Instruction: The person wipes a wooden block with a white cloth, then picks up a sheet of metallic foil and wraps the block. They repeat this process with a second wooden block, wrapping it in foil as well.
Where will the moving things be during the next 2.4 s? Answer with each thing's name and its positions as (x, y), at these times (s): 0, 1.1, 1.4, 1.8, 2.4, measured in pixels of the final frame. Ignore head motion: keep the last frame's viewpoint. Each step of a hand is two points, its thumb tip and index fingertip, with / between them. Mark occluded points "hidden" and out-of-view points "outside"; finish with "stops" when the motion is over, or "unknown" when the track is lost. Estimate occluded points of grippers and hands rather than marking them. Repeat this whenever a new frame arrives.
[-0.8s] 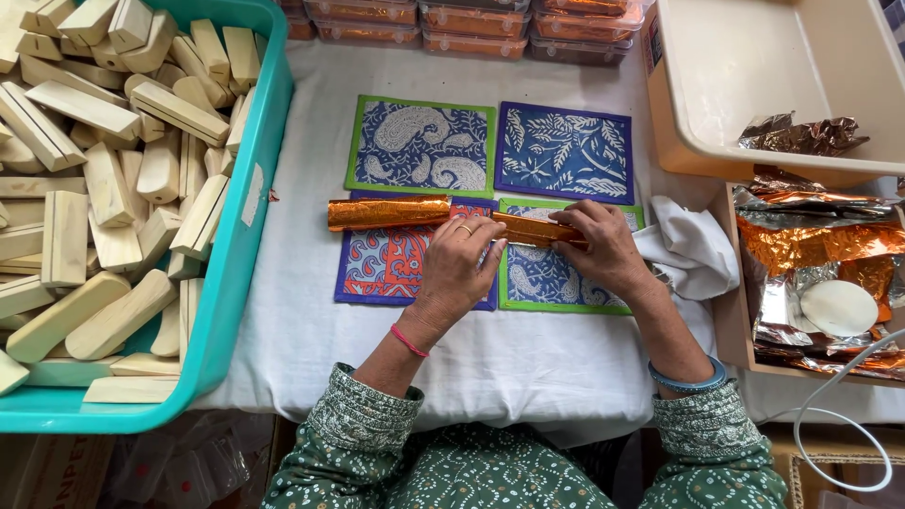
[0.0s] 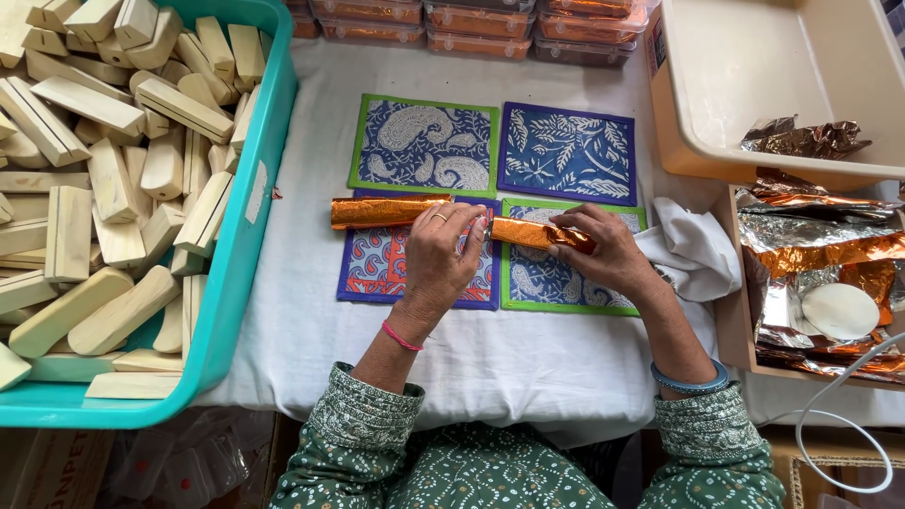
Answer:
wooden block wrapped in copper foil: (537, 235) (537, 247) (527, 257) (439, 266) (394, 245)
left hand: (484, 221)/(482, 213) (508, 254)/(501, 210) (505, 277)/(503, 217) (416, 272)/(406, 230) (358, 242)/(330, 217)
right hand: (552, 250)/(550, 223) (549, 264)/(546, 236) (541, 271)/(534, 237) (458, 281)/(453, 243) (447, 250)/(446, 226)

